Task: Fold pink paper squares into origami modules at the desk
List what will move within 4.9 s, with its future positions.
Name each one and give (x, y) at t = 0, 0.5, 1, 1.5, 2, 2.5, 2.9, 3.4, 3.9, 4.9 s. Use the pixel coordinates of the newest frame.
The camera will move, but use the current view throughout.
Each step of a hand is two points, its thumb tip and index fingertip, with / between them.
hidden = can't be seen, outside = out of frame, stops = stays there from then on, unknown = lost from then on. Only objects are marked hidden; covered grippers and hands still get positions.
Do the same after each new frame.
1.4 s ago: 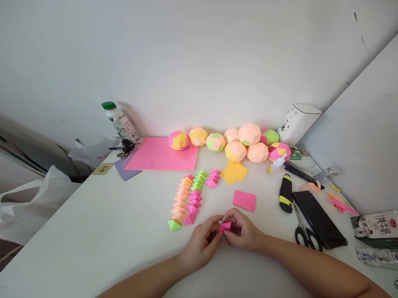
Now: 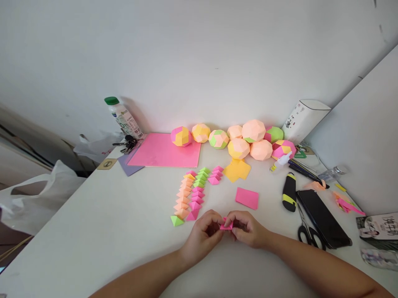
folded pink origami module: (226, 224) (226, 226) (227, 232) (228, 228) (228, 232) (231, 225) (225, 223) (222, 219) stops
left hand: (225, 227)/(226, 227) (224, 224)/(219, 231) (222, 230)/(220, 233) (222, 226)/(217, 228) (223, 231)/(219, 234) (224, 225)/(216, 231) (222, 220)/(217, 228) (218, 214)/(215, 221) (217, 214)/(214, 218) (215, 213)/(213, 214)
right hand: (231, 233)/(227, 229) (227, 225)/(227, 229) (229, 229)/(230, 233) (231, 223)/(234, 228) (231, 228)/(233, 232) (233, 219)/(237, 225) (228, 223)/(229, 225) (227, 219)/(227, 221) stops

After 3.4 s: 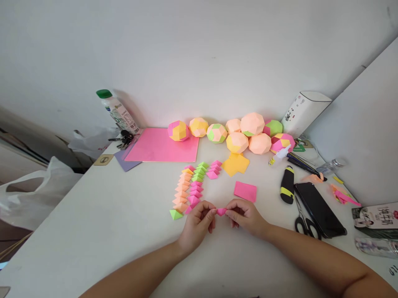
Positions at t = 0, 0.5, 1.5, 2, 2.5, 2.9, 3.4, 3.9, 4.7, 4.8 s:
folded pink origami module: (221, 212) (219, 211) (219, 210) (220, 203) (211, 177) stops
pink paper square: (246, 191) (246, 191) (246, 191) (246, 191) (246, 191) (246, 191) (237, 192) (239, 193) (217, 214) (217, 212)
left hand: (217, 208)/(214, 214) (216, 207)/(213, 212) (214, 206)/(211, 208) (237, 278)/(243, 236) (236, 292)/(243, 237) (236, 290)/(244, 237) (236, 290)/(244, 238) (234, 287)/(244, 237) (220, 207)/(220, 218) (219, 207)/(220, 217)
right hand: (225, 212)/(225, 214) (226, 212)/(224, 215) (226, 212)/(224, 214) (228, 204)/(226, 208) (218, 177)/(217, 181) (221, 177)/(218, 179) (241, 196)/(235, 191) (243, 195)/(238, 193) (232, 207)/(228, 201) (233, 213)/(224, 206)

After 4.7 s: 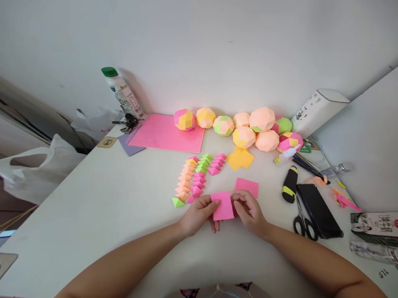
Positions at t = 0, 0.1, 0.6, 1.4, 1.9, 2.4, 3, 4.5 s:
left hand: (223, 200)/(222, 210) (222, 200)/(222, 209) (222, 200)/(226, 212) (227, 207)/(225, 211) stops
right hand: (235, 201)/(231, 194) (235, 207)/(227, 199) (229, 203)/(226, 207) (226, 204)/(226, 206) (227, 203)/(225, 206) (226, 203)/(226, 206) (227, 204)/(227, 206) (230, 209)/(227, 194)

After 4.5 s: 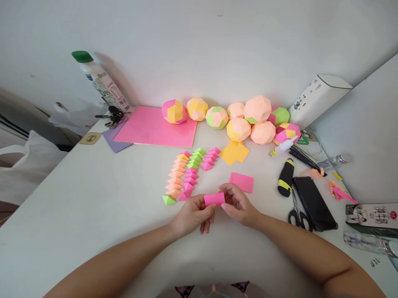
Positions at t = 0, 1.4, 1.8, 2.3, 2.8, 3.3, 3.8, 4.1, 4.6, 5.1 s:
pink paper square: (215, 199) (219, 202) (219, 204) (217, 206) (218, 207) (218, 207) (215, 204) (213, 200) (217, 196) (217, 196)
left hand: (218, 205)/(212, 214) (213, 197)/(210, 204) (213, 196)/(209, 204) (218, 203)/(212, 203) (219, 210)/(213, 202) (218, 209)/(213, 203) (215, 199)/(213, 203) (213, 198)/(212, 202) (219, 204)/(218, 207) (218, 203)/(216, 209)
right hand: (222, 206)/(220, 191) (220, 205)/(215, 206) (220, 207)/(212, 206) (222, 208)/(213, 203) (223, 209)/(215, 203) (221, 208)/(214, 202) (220, 211)/(215, 196) (217, 211)/(215, 211) (218, 203)/(219, 205) (219, 202)/(220, 206)

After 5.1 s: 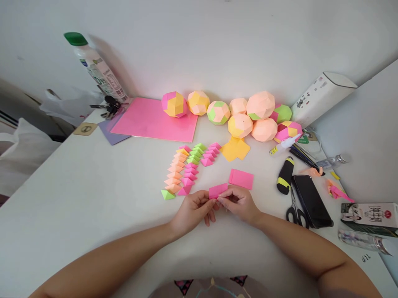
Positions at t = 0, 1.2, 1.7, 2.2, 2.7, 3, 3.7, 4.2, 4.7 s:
pink paper square: (218, 191) (216, 194) (215, 194) (215, 196) (215, 195) (222, 192) (217, 195) (218, 197) (221, 198)
left hand: (219, 199)/(216, 204) (219, 199)/(216, 203) (219, 200)/(213, 209) (220, 204)/(213, 212) (219, 202)/(213, 210) (216, 199)/(209, 204) (217, 196)/(209, 200) (211, 191)/(208, 195) (220, 204)/(217, 201)

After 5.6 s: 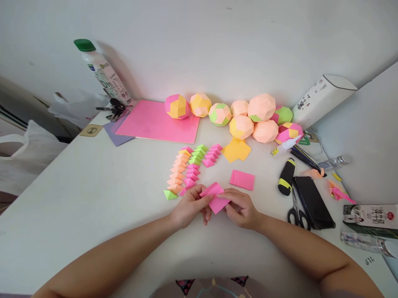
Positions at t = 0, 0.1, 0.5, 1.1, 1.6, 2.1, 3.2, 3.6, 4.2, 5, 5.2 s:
pink paper square: (216, 198) (215, 197) (214, 199) (217, 194) (217, 195) (217, 195) (216, 194) (216, 194) (215, 195) (220, 193) (221, 191)
left hand: (215, 194)/(208, 199) (214, 191)/(210, 199) (215, 193)/(210, 201) (218, 196)/(218, 202) (221, 202)/(218, 205) (222, 202)/(216, 207) (222, 202)/(217, 207) (220, 199)/(216, 205) (221, 202)/(212, 214) (218, 200)/(211, 206) (217, 197)/(211, 197)
right hand: (228, 204)/(217, 198) (226, 204)/(216, 197) (220, 211)/(213, 202) (221, 200)/(219, 199) (220, 200)/(222, 201) (221, 200)/(222, 202) (221, 198)/(222, 192) (219, 201)/(221, 205) (223, 202)/(228, 205) (224, 196)/(226, 201) (224, 194)/(224, 199)

